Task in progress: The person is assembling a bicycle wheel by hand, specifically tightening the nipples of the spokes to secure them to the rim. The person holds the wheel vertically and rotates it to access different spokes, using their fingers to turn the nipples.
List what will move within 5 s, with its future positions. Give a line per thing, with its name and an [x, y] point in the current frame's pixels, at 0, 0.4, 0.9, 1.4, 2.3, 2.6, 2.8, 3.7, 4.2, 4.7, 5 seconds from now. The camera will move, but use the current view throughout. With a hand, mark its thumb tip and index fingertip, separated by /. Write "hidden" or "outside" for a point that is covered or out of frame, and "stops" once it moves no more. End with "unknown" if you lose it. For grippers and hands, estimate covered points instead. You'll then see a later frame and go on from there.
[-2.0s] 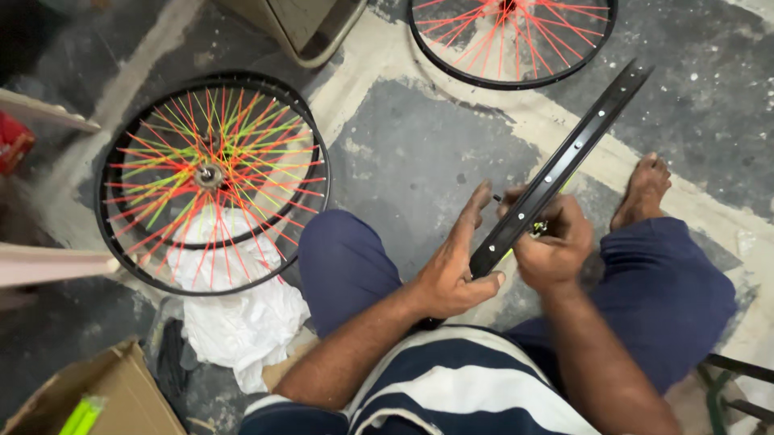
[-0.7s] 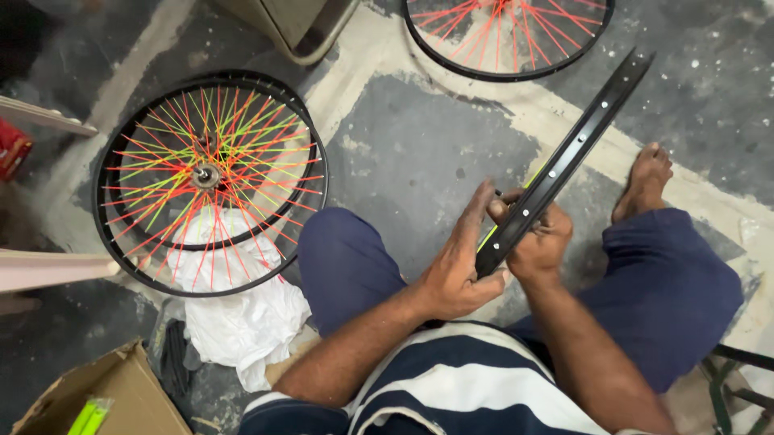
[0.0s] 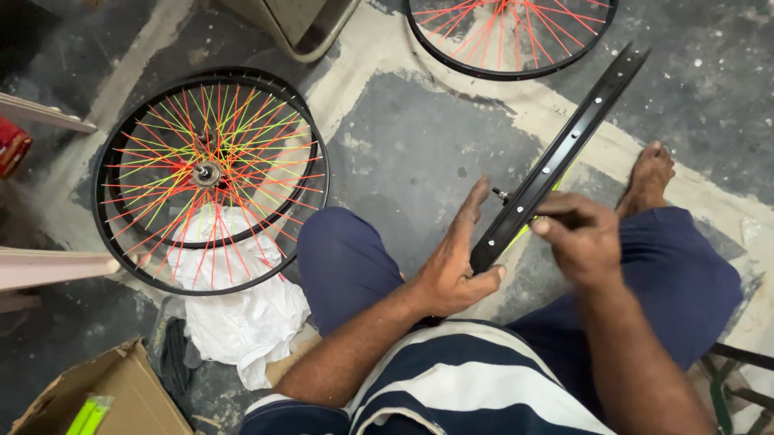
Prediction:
small metal spoke key: hidden hidden hidden hidden [555, 190] [524, 209] [524, 211] [522, 219] hidden hidden hidden
left hand: [499, 271]/[476, 183] [502, 272]/[480, 184] [496, 270]/[473, 184] [500, 273]/[478, 185] [517, 211]/[523, 125] [494, 257]/[499, 177] [498, 263]/[494, 177] [499, 262]/[484, 169] [501, 262]/[485, 169] [506, 265]/[494, 171] [508, 264]/[491, 171]
right hand: [532, 224]/[533, 205] [503, 213]/[530, 199] [519, 234]/[501, 200] [527, 237]/[530, 212] [541, 204]/[566, 182] [527, 205]/[520, 203] [530, 230]/[530, 212] [501, 226]/[503, 191] [523, 231]/[528, 210] [499, 216]/[509, 197] [520, 213]/[535, 204]

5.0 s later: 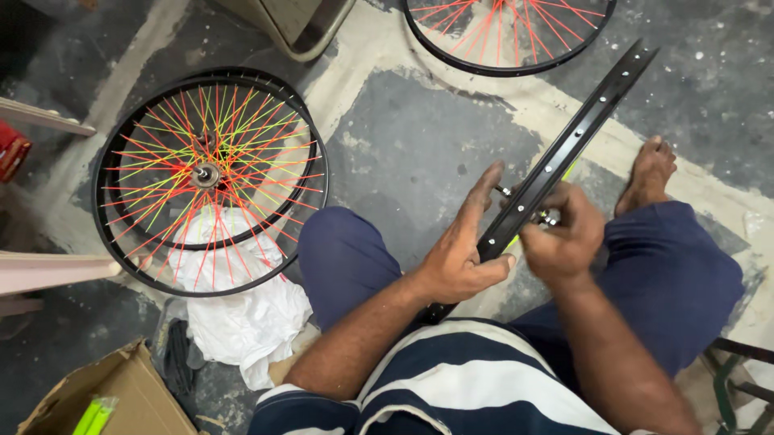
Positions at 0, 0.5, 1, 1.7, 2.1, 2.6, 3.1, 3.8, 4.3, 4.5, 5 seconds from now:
left hand: [510, 262]/[490, 169] [507, 262]/[489, 169] [508, 264]/[492, 174] [507, 265]/[490, 172] [508, 265]/[486, 172] [506, 261]/[485, 170] [508, 267]/[494, 177] [510, 262]/[490, 171] [507, 232]/[506, 146] [494, 259]/[491, 179] [505, 264]/[482, 178]
right hand: [520, 211]/[535, 202] [507, 232]/[499, 201] [532, 226]/[539, 197] [534, 243]/[538, 221] [521, 237]/[504, 205] [519, 240]/[529, 215] [517, 224]/[519, 197] [517, 213]/[528, 198] [544, 223]/[547, 210] [514, 227]/[517, 209] [497, 237]/[500, 204]

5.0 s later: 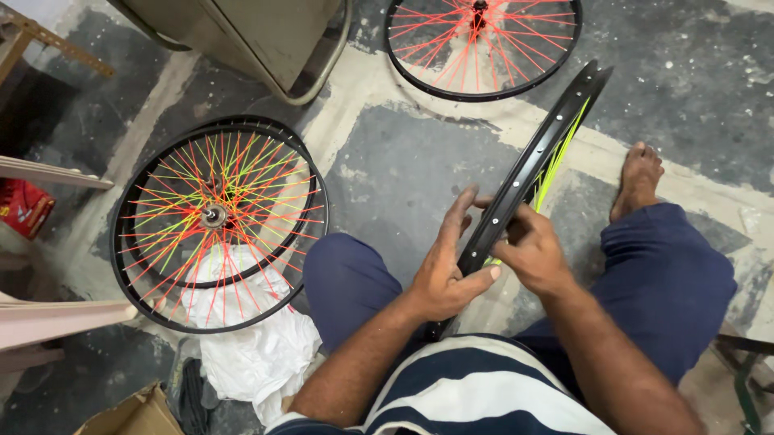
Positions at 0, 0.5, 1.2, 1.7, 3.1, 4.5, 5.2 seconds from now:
right hand: [490, 247]/[490, 215] [518, 242]/[517, 229] [519, 241]/[520, 225] [528, 217]/[516, 215] [489, 233]/[495, 207] [506, 229]/[516, 212] [498, 232]/[502, 204]

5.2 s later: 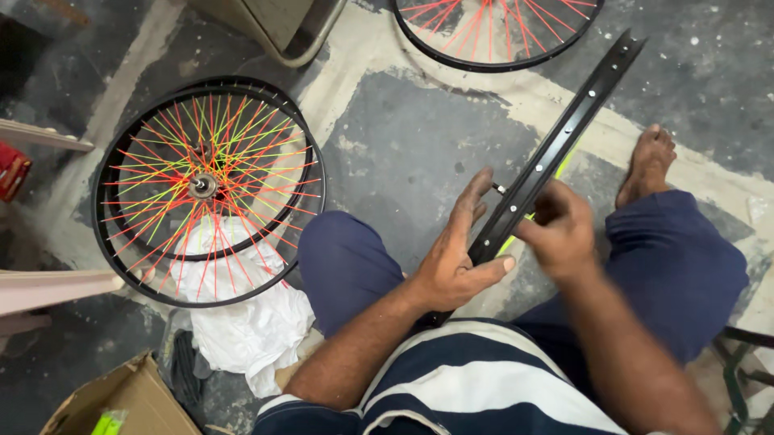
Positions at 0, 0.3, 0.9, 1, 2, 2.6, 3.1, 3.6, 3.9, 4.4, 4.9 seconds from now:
left hand: [508, 264]/[480, 174] [509, 268]/[480, 179] [513, 268]/[485, 177] [513, 269]/[484, 179] [505, 266]/[472, 181] [508, 268]/[478, 180] [510, 266]/[483, 179] [513, 268]/[483, 177] [512, 268]/[479, 178] [552, 206]/[527, 99] [500, 250]/[489, 168]
right hand: [507, 218]/[513, 188] [527, 230]/[527, 210] [506, 213]/[523, 209] [510, 221]/[520, 210] [518, 239]/[500, 205] [532, 228]/[518, 194] [502, 224]/[494, 192] [510, 228]/[512, 200] [513, 228]/[520, 205] [528, 216]/[534, 195] [525, 194]/[522, 186]

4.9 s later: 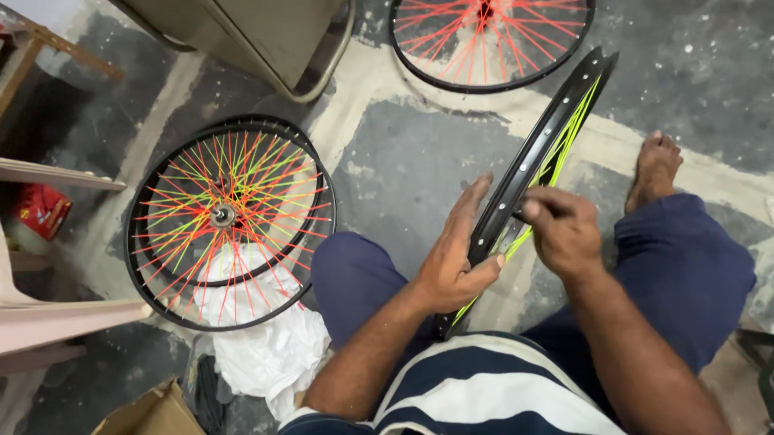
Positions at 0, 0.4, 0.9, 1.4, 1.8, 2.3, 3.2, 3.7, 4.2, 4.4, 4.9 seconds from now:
left hand: [497, 259]/[481, 181] [501, 260]/[473, 177] [498, 260]/[466, 179] [503, 263]/[476, 179] [503, 260]/[474, 177] [506, 263]/[473, 176] [505, 265]/[474, 182] [503, 265]/[475, 181] [519, 241]/[483, 154] [543, 185]/[528, 107] [500, 264]/[479, 187]
right hand: [523, 206]/[520, 198] [493, 219]/[498, 188] [523, 223]/[524, 207] [496, 218]/[505, 185] [496, 216]/[498, 191] [496, 214]/[520, 199] [501, 220]/[525, 208] [498, 217]/[492, 202] [512, 226]/[509, 193] [518, 192]/[509, 193] [524, 212]/[521, 212]

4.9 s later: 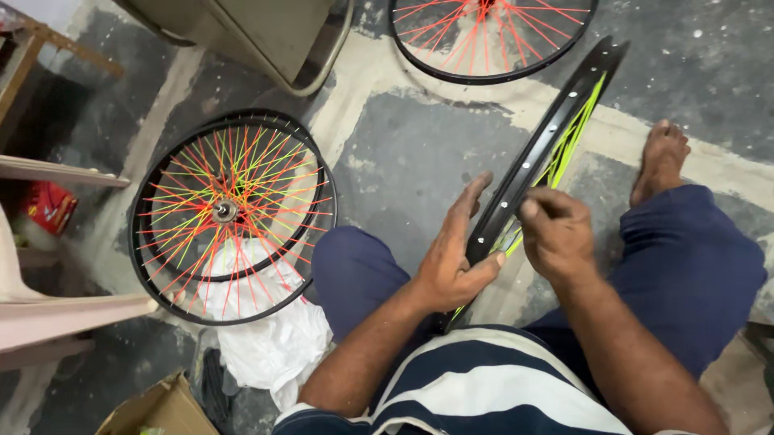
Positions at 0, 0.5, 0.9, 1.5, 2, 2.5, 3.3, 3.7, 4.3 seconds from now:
left hand: [498, 259]/[476, 181] [497, 255]/[460, 173] [500, 259]/[466, 176] [506, 258]/[471, 174] [506, 264]/[473, 182] [506, 265]/[475, 181] [508, 266]/[476, 181] [509, 265]/[478, 181] [500, 262]/[467, 182]
right hand: [525, 206]/[522, 206] [513, 229]/[517, 193] [528, 217]/[524, 203] [502, 205]/[515, 189] [499, 230]/[490, 202] [525, 231]/[532, 216] [505, 213]/[515, 197] [516, 233]/[518, 199] [512, 237]/[493, 200]

